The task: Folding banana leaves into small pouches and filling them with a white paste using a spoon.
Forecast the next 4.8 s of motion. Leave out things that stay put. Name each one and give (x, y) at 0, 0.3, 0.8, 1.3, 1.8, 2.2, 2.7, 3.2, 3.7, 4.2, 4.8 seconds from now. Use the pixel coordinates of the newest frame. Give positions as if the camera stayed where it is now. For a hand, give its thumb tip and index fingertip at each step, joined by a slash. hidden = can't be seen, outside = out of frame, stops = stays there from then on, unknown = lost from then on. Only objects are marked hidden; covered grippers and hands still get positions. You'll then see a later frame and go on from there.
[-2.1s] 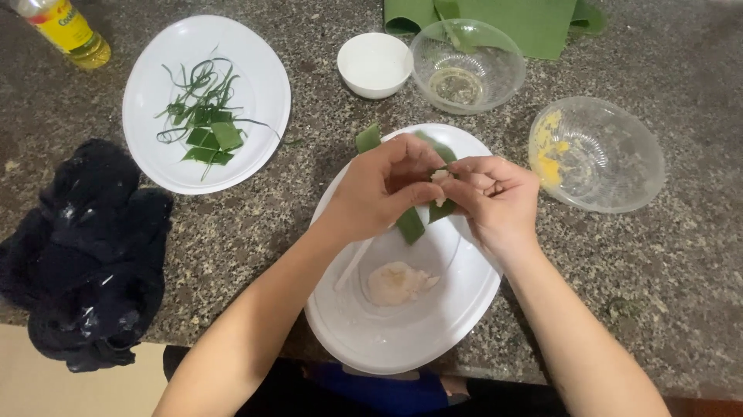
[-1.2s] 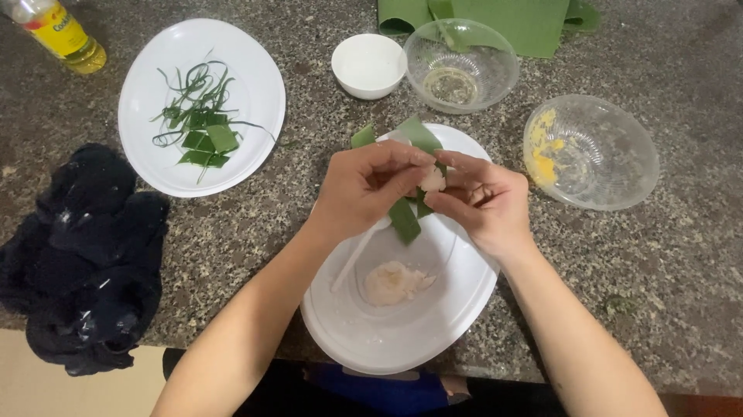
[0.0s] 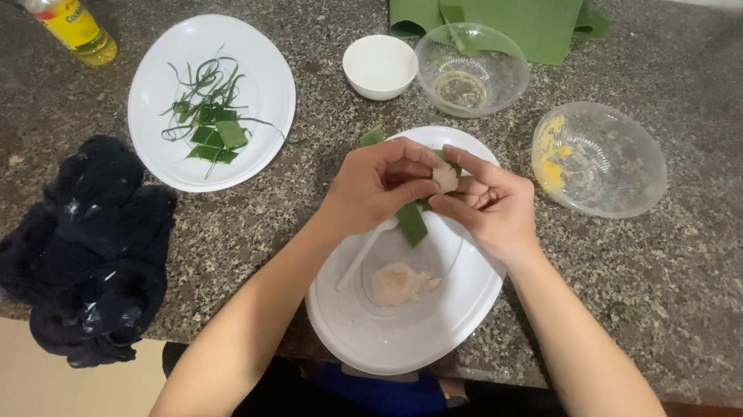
long banana leaf strip: (439, 168) (443, 162) (441, 160) (427, 163) (427, 158) (430, 160) (397, 145) (401, 141) (383, 148) stops
small lump of white paste: (446, 177) (445, 174) (449, 178) (438, 185) (439, 185) (440, 189) (426, 195) (427, 193) (428, 188) (432, 190) (437, 192)
left hand: (439, 184)/(438, 161) (437, 184)/(438, 160) (440, 189)/(438, 163) (441, 185)/(441, 168) (434, 187)/(451, 170) (433, 190)/(450, 180) (422, 204)/(440, 195) (428, 200)/(438, 187) (428, 198)/(431, 182) (429, 196)/(436, 191) (430, 190)/(440, 188)
right hand: (442, 203)/(455, 153) (443, 191)/(456, 142) (449, 195)/(469, 138) (449, 204)/(459, 146) (448, 204)/(450, 143) (449, 203)/(447, 141) (438, 213)/(437, 151) (443, 209)/(442, 148) (449, 195)/(454, 136) (451, 200)/(456, 139) (455, 198)/(458, 140)

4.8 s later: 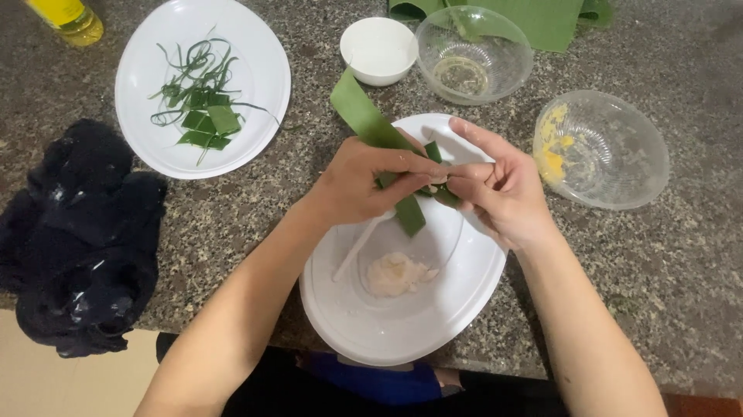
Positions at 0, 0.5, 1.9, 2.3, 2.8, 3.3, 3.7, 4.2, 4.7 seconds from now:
long banana leaf strip: (384, 136) (388, 134) (430, 142) (457, 123) (455, 125) (425, 134) (425, 140) (434, 134) (413, 129)
small lump of white paste: (437, 180) (437, 178) (456, 159) (468, 142) (461, 145) (440, 161) (435, 158) (448, 151) (440, 161)
left hand: (429, 176)/(441, 174) (438, 176)/(430, 166) (425, 181)/(428, 165) (395, 271)/(410, 259) (403, 261)/(413, 254) (433, 175)/(428, 166) (431, 175)/(414, 160) (428, 179)/(442, 163) (432, 174)/(413, 174)
right hand: (454, 186)/(459, 125) (446, 180)/(457, 131) (466, 152)/(479, 120) (478, 138)/(474, 129) (471, 147)/(472, 126) (447, 166)/(452, 139) (447, 165)/(447, 145) (457, 169)/(464, 139) (448, 178)/(455, 139)

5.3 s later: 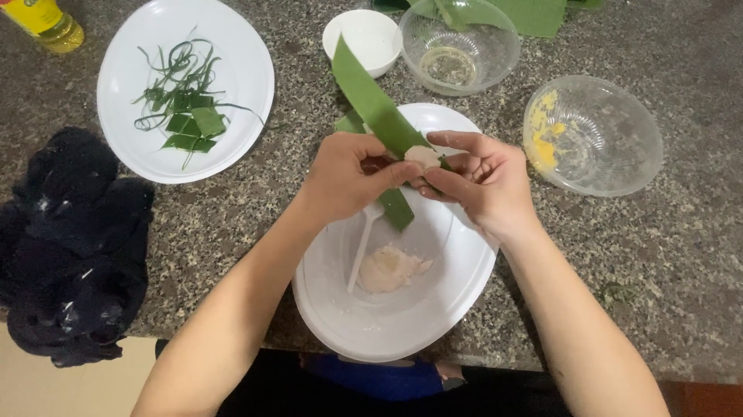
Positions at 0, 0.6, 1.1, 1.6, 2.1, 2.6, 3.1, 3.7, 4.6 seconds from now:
long banana leaf strip: (384, 116) (389, 115) (397, 120) (381, 128) (381, 136) (392, 150) (384, 140) (383, 149) (368, 136)
left hand: (409, 164)/(396, 177) (412, 169)/(405, 169) (415, 166)/(402, 167) (402, 159)/(398, 163) (405, 162)/(401, 164) (415, 156)/(404, 172) (410, 159)/(401, 167) (415, 156)/(405, 166) (412, 147)/(392, 178)
right hand: (426, 176)/(431, 137) (424, 172)/(430, 136) (426, 174)/(433, 138) (422, 177)/(433, 131) (422, 176)/(437, 128) (419, 181)/(436, 135) (431, 173)/(438, 123) (428, 171)/(436, 129) (426, 160)/(437, 147)

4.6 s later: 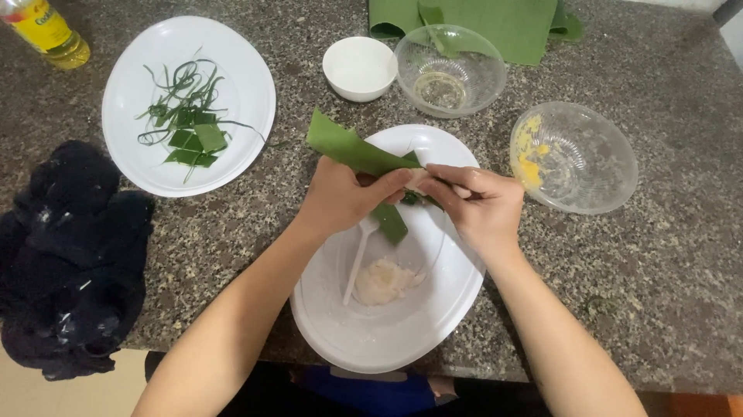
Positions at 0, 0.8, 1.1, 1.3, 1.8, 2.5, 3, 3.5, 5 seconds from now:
long banana leaf strip: (367, 156) (374, 164) (383, 170) (412, 154) (402, 149) (386, 184) (393, 210) (437, 163) (405, 157)
small lump of white paste: (417, 178) (418, 186) (416, 197) (432, 180) (427, 182) (419, 204) (430, 225) (469, 201) (430, 197)
left hand: (408, 168)/(389, 196) (405, 170)/(394, 189) (408, 184)/(405, 187) (342, 123)/(353, 138) (323, 121)/(332, 92) (376, 271)/(392, 255) (383, 292)/(400, 263) (381, 284)/(406, 272) (425, 192)/(417, 177)
right hand: (421, 179)/(431, 167) (430, 181)/(435, 152) (415, 191)/(417, 182) (434, 167)/(437, 159) (422, 171)/(424, 167) (414, 194)/(412, 191) (426, 209)/(426, 203) (469, 178)/(473, 174) (430, 179)/(430, 174)

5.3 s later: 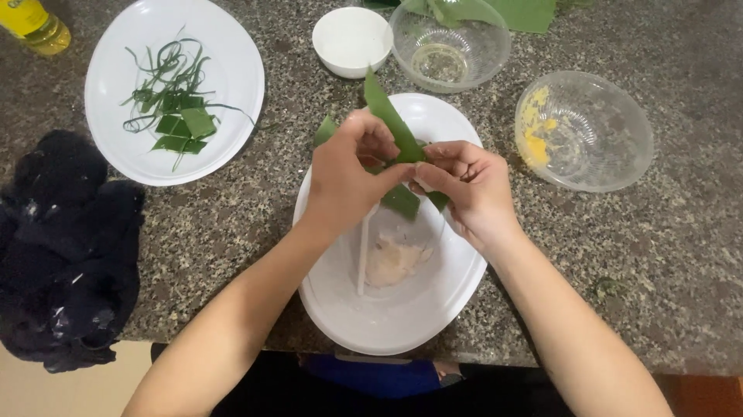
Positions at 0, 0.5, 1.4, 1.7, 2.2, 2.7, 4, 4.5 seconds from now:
long banana leaf strip: (401, 134) (412, 155) (425, 160) (416, 147) (412, 146) (409, 141) (408, 154) (407, 164)
small lump of white paste: (419, 181) (418, 182) (431, 180) (427, 181) (415, 178) (412, 179) (408, 188) (410, 201)
left hand: (415, 171)/(388, 144) (415, 168)/(384, 151) (422, 165)/(402, 162) (416, 161)/(399, 159) (405, 150)/(392, 154) (399, 149)/(391, 153) (406, 157)/(399, 160) (412, 176)/(411, 171)
right hand: (418, 169)/(424, 154) (415, 173)/(421, 146) (430, 162)/(439, 132) (433, 162)/(442, 133) (427, 168)/(433, 141) (421, 166)/(429, 136) (424, 169)/(417, 149) (421, 167)/(427, 139)

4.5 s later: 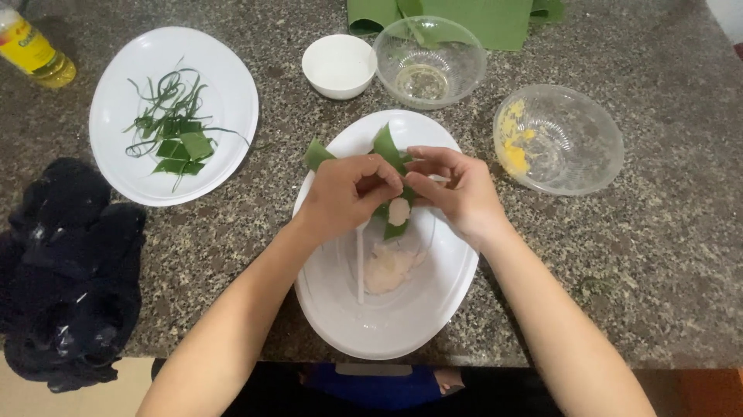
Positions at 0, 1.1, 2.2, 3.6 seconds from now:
long banana leaf strip: (394, 176) (423, 170) (409, 196) (437, 195)
left hand: (398, 187)/(397, 183) (289, 132)/(288, 119) (311, 183)/(321, 173) (327, 189)/(337, 182)
right hand: (407, 178)/(412, 152) (424, 167)/(421, 161) (422, 202)/(421, 190) (644, 196)/(607, 186)

